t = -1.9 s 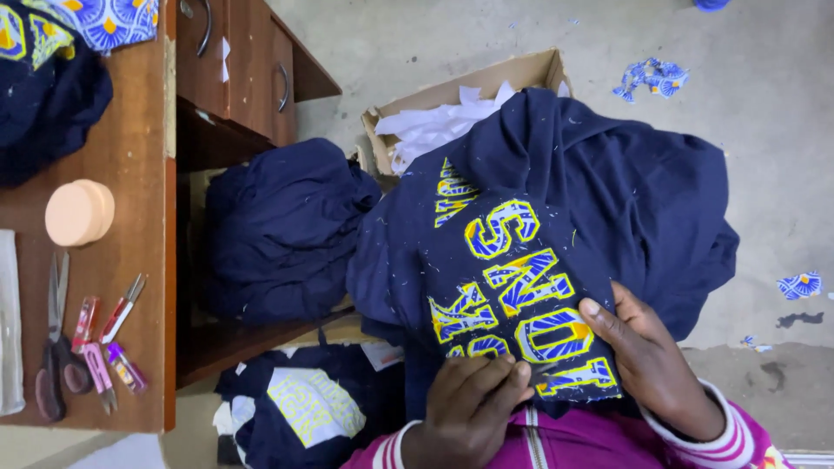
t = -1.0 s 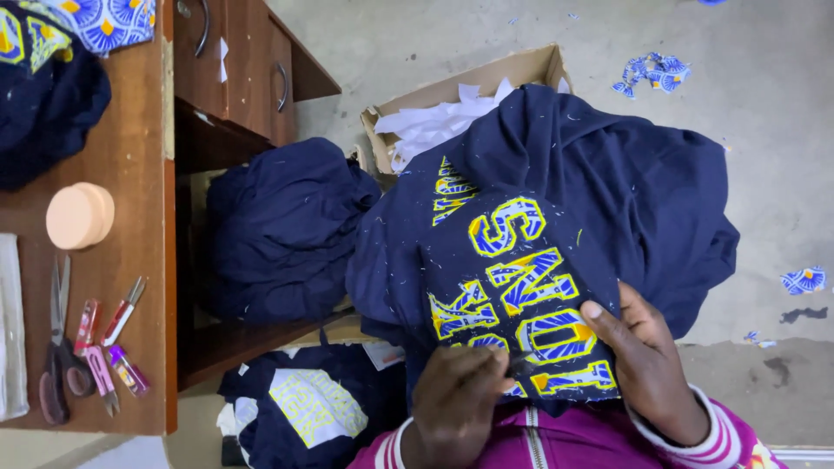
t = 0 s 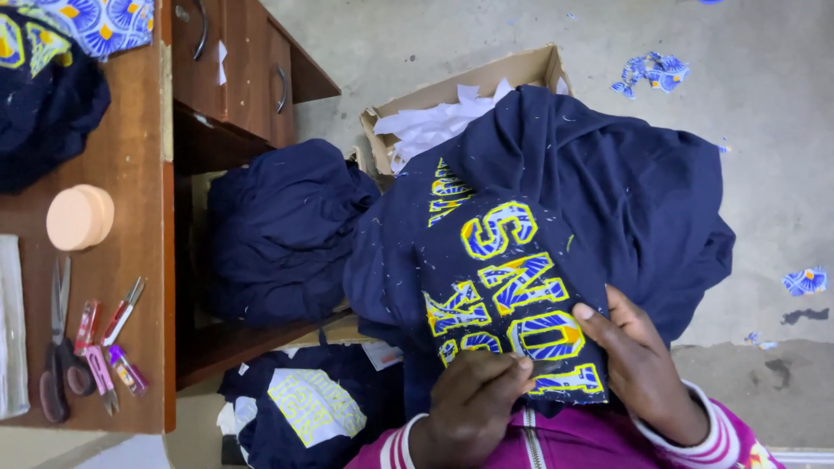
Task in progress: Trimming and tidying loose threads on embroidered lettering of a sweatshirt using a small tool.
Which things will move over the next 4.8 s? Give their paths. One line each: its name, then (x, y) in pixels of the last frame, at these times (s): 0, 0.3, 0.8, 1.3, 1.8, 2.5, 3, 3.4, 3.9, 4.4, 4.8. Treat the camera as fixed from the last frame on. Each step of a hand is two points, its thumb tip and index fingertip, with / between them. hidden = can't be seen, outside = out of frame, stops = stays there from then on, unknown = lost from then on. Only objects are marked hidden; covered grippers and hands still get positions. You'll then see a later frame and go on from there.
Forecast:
purple thread snips: (537, 369) (509, 364) (501, 356) (511, 353) (512, 351) (521, 354) (533, 343) stops
left hand: (531, 374)/(528, 363) (505, 375)/(498, 360) (500, 367)/(491, 355) (506, 365)/(500, 355) (508, 363)/(505, 354) (518, 367)/(511, 350) (527, 360)/(523, 334) (523, 356)/(523, 333) (522, 356)/(519, 331) (516, 358)/(515, 334) (512, 354)/(520, 336)
right hand: (574, 306)/(554, 286) (592, 363)/(593, 311) (596, 365)/(598, 315) (597, 362)/(598, 319) (604, 348)/(599, 318) (592, 333)/(567, 315) (581, 341)/(575, 335) (576, 343)/(567, 331) (572, 343)/(562, 338) (573, 344)/(567, 344) (574, 341)/(572, 345)

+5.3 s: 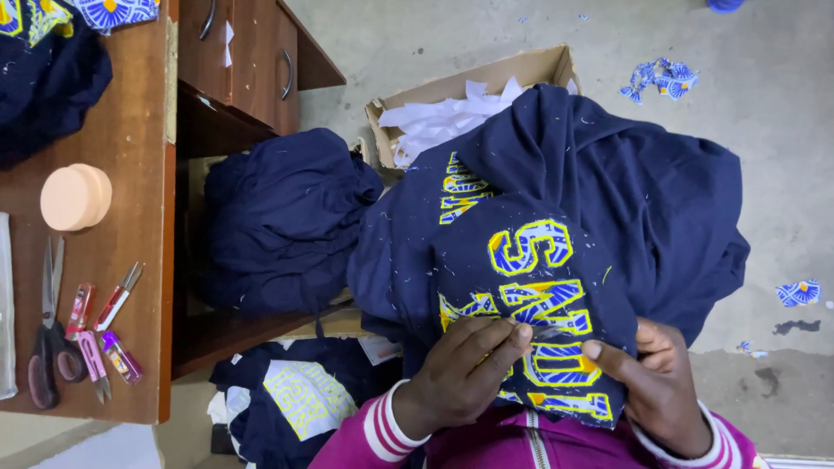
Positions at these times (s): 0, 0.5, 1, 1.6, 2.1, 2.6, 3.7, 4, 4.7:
purple thread snips: (537, 334) (542, 336) (544, 339) (548, 342) (549, 340) (540, 335) (542, 325) (516, 295) (519, 295)
left hand: (523, 355)/(526, 334) (526, 358)/(531, 336) (527, 361)/(532, 340) (541, 363)/(539, 344) (537, 359)/(540, 338) (529, 352)/(530, 331) (537, 341)/(535, 319) (509, 312)/(508, 294) (508, 309)/(511, 290)
right hand: (585, 349)/(577, 339) (586, 350)/(577, 338) (587, 351)/(579, 341) (590, 348)/(582, 331) (590, 352)/(586, 350) (594, 352)/(574, 326) (579, 301)/(554, 255) (575, 295)/(552, 275) (586, 295)/(561, 278)

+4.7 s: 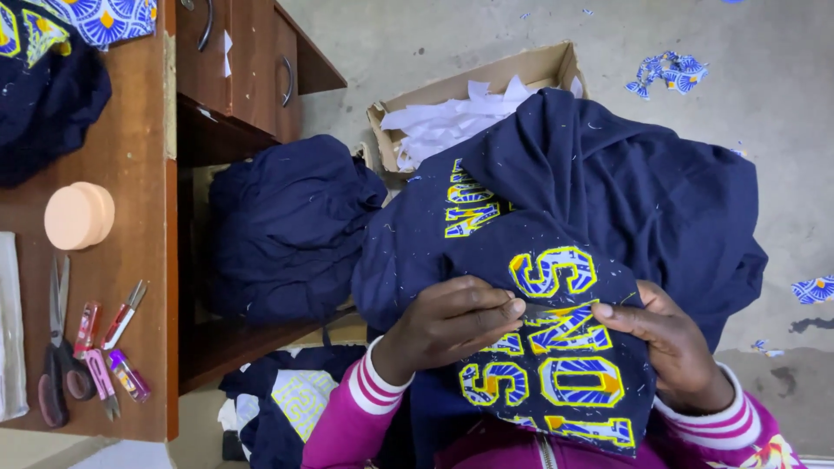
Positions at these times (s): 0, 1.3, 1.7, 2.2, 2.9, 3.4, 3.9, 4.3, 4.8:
purple thread snips: (528, 313) (535, 310) (544, 311) (547, 312) (552, 311) (556, 307) (561, 310) (566, 309) (569, 308)
left hand: (516, 326)/(519, 309) (521, 325)/(527, 311) (528, 322)/(534, 310) (532, 324)/(536, 309) (536, 326)/(541, 310) (541, 326)/(547, 308) (545, 324)/(552, 308) (553, 326)/(558, 309) (554, 325)/(562, 308)
right hand: (597, 309)/(570, 290) (594, 314)/(570, 300) (600, 307)/(573, 296) (599, 308)/(574, 304) (599, 309)/(572, 300) (615, 305)/(585, 294) (612, 301)/(581, 299) (610, 303)/(589, 309) (613, 304)/(591, 307)

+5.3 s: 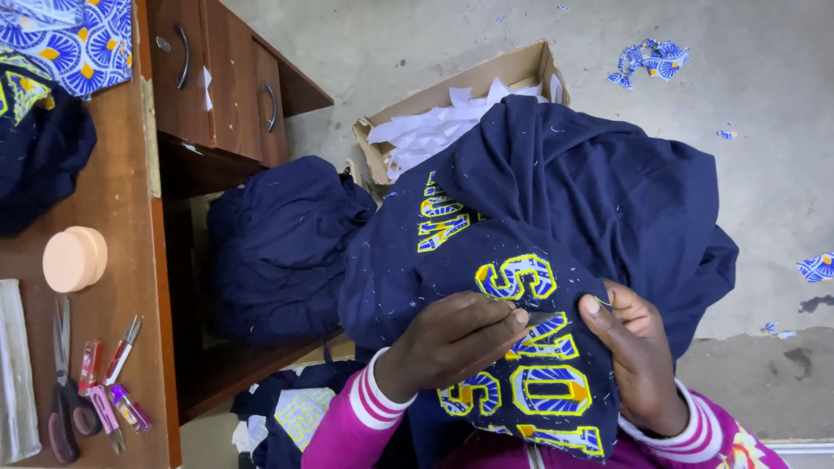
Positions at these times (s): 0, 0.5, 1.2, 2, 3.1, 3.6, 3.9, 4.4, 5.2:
navy sweatshirt panel with yellow-edged lettering: (558, 281) (558, 282) (545, 287) (532, 282) (556, 284) (553, 282) (543, 301) (535, 276) (532, 266)
purple thread snips: (532, 319) (532, 318) (521, 404) (482, 386) (492, 337) (506, 356) (530, 394) (472, 314) (476, 287)
left hand: (519, 335)/(522, 323) (518, 333)/(524, 321) (546, 420)/(549, 398) (503, 400)/(505, 375) (507, 335)/(503, 310) (516, 360)/(510, 333) (548, 400)/(545, 372) (491, 322)/(483, 299) (489, 290)/(484, 268)
right hand: (584, 302)/(575, 313) (579, 303)/(575, 316) (577, 310)/(601, 303) (546, 268)/(537, 250) (528, 252)/(524, 233) (556, 247)/(562, 268) (521, 285)/(513, 292) (539, 255)/(543, 275) (547, 252)/(555, 261)

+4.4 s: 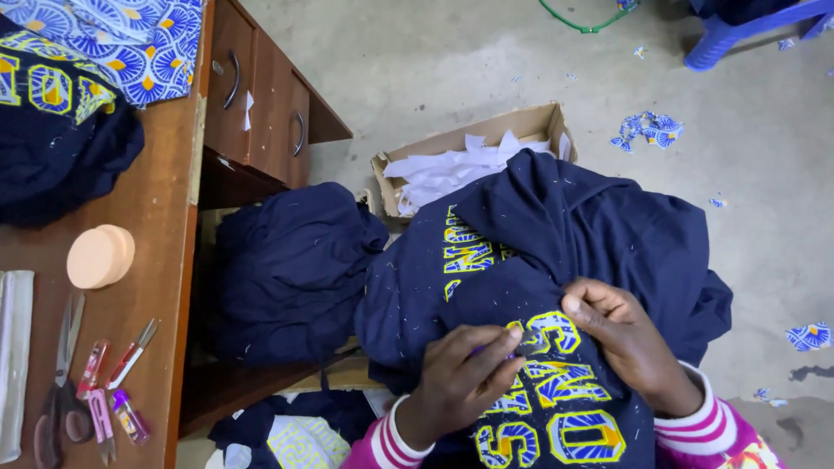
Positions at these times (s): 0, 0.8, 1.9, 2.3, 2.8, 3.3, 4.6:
purple thread snips: (506, 349) (511, 324) (510, 319) (520, 326) (516, 286) (506, 281) (517, 285)
left hand: (521, 359)/(519, 335) (521, 328)/(521, 306) (521, 322)/(523, 305) (526, 333)/(527, 314) (512, 305)/(538, 294) (519, 296)/(546, 290) (517, 291)/(541, 287)
right hand: (566, 300)/(567, 319) (572, 298)/(578, 307) (568, 301)/(575, 312) (576, 290)/(575, 301) (567, 293)/(575, 304) stops

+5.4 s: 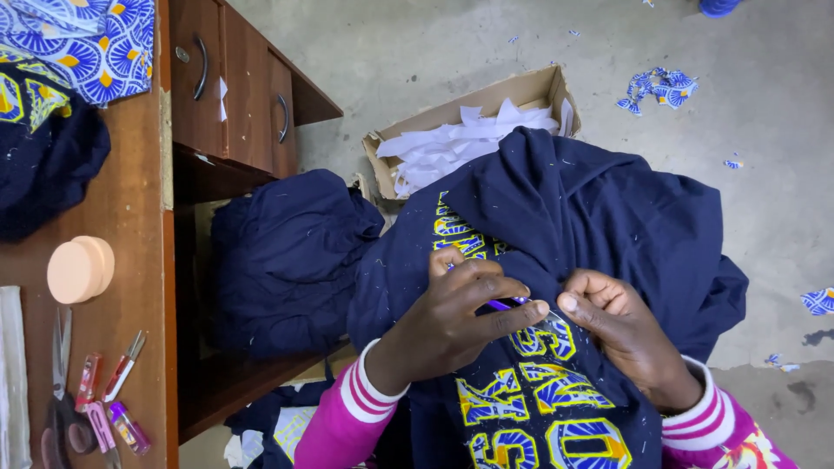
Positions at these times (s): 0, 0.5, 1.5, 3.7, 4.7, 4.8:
navy sweatshirt panel with yellow-edged lettering: (558, 318) (556, 318) (511, 299) (207, 413) stops
purple thread snips: (508, 305) (509, 303) hidden outside (148, 370) (114, 464)
navy sweatshirt panel with yellow-edged lettering: (407, 266) (407, 266) (407, 266) (756, 425) (330, 284) (309, 231)
left hand: (503, 307)/(541, 313) (504, 305)/(543, 311) (416, 326)/(432, 304) outside/(519, 443) (174, 325)/(162, 315) (152, 412)/(125, 404)
right hand: (562, 296)/(573, 314) (561, 296)/(572, 315) (579, 299)/(572, 244) outside (501, 170)/(448, 144) outside/(681, 27)

